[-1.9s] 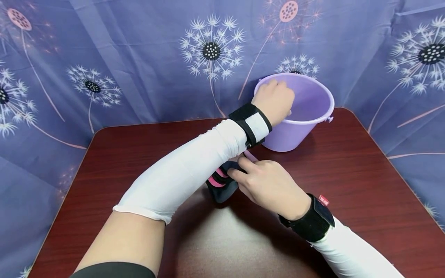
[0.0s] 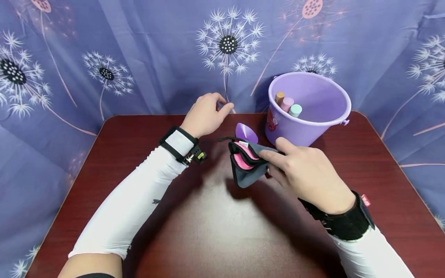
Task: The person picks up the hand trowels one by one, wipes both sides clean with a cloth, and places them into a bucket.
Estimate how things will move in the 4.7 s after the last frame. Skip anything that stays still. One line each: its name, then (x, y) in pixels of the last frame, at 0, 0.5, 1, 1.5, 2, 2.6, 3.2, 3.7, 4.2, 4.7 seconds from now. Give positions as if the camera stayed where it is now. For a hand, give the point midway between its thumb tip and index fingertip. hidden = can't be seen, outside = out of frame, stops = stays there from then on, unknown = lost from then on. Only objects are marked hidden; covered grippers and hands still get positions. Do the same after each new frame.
purple trowel with pink handle: (253, 141) (253, 141) (242, 139) (242, 138) (236, 143) (216, 137) (212, 142) (219, 153) (220, 155) (222, 149)
grey and pink cloth: (248, 162) (262, 143) (261, 142) (260, 144) (259, 145) (258, 146) (247, 149) (241, 157) (241, 158) (247, 147)
left hand: (233, 105) (246, 149) (269, 168) (250, 158) (231, 149) (206, 144) (198, 151) (210, 159) stops
right hand: (265, 161) (289, 143) (291, 142) (286, 144) (284, 145) (281, 146) (270, 149) (258, 154) (258, 153) (266, 145)

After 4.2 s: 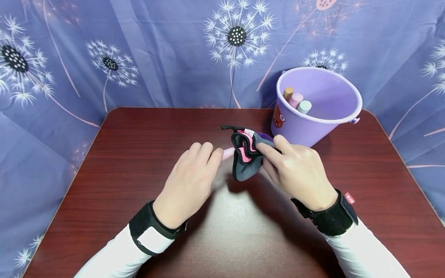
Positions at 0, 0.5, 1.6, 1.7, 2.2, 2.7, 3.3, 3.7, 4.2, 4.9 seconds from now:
purple trowel with pink handle: (232, 151) (235, 145) (228, 141) (228, 141) (232, 144) (232, 147) (232, 145) (232, 143) (230, 140) (230, 139)
grey and pink cloth: (248, 154) (255, 144) (263, 138) (260, 141) (252, 151) (249, 156) (250, 152) (259, 147) (265, 140) (259, 141)
left hand: (217, 158) (215, 155) (210, 151) (210, 151) (213, 154) (215, 155) (213, 153) stops
right hand: (266, 150) (275, 142) (279, 142) (276, 145) (271, 149) (266, 153) (269, 145) (277, 142) (287, 137) (281, 145)

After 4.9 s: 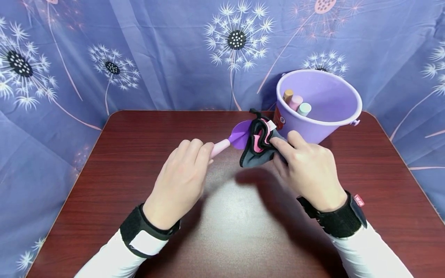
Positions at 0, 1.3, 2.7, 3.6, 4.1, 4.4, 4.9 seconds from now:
purple trowel with pink handle: (229, 141) (231, 144) (233, 150) (227, 144) stops
grey and pink cloth: (259, 143) (246, 159) (259, 152) (269, 140) (265, 135) (259, 137) (251, 144)
right hand: (280, 146) (260, 158) (278, 146) (290, 140) (285, 139) (281, 141) (272, 147)

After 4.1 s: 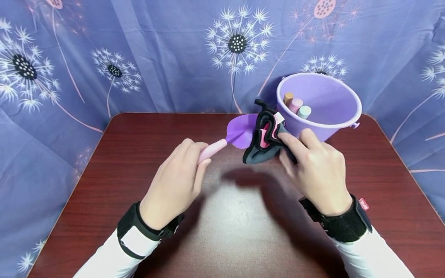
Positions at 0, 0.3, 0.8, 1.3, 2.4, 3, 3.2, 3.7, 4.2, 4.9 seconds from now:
purple trowel with pink handle: (227, 141) (228, 143) (228, 144) (228, 144) (224, 158) (237, 156) (237, 156) (236, 153) (235, 150) (233, 147)
grey and pink cloth: (265, 137) (260, 139) (252, 146) (249, 147) (243, 159) (264, 143) (270, 138) (268, 137) (254, 149) (247, 155)
left hand: (210, 155) (213, 156) (215, 159) (216, 159) (220, 166) (220, 173) (220, 173) (218, 169) (216, 169) (214, 167)
right hand: (285, 141) (282, 143) (272, 149) (268, 153) (263, 155) (286, 139) (291, 136) (289, 136) (273, 148) (264, 156)

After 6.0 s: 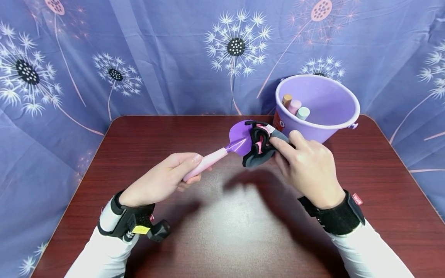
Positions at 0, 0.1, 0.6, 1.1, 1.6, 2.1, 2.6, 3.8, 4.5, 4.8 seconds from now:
purple trowel with pink handle: (227, 150) (227, 151) (227, 155) (229, 156) (231, 153) (232, 154) (232, 157) (232, 162) stops
grey and pink cloth: (261, 144) (262, 144) (265, 143) (264, 143) (252, 153) (246, 160) (245, 162) (257, 152) (264, 146) (265, 144)
left hand: (204, 166) (202, 168) (199, 171) (202, 173) (210, 172) (216, 172) (218, 172) (214, 179) (212, 182) (211, 182)
right hand: (280, 144) (281, 143) (284, 143) (281, 146) (270, 154) (263, 160) (262, 159) (277, 150) (281, 146) (280, 146)

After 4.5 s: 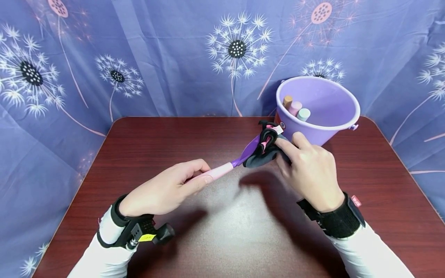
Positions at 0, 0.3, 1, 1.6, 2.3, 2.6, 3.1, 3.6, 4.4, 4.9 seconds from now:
purple trowel with pink handle: (232, 165) (232, 164) (234, 157) (233, 156) (233, 161) (233, 161) (234, 161) (231, 158) (228, 166) (231, 164)
grey and pink cloth: (265, 147) (266, 145) (252, 154) (245, 164) (245, 165) (246, 165) (247, 164) (253, 157) (263, 149) (256, 154)
right hand: (282, 147) (281, 147) (271, 157) (263, 162) (264, 161) (264, 160) (265, 160) (272, 155) (282, 148) (273, 153)

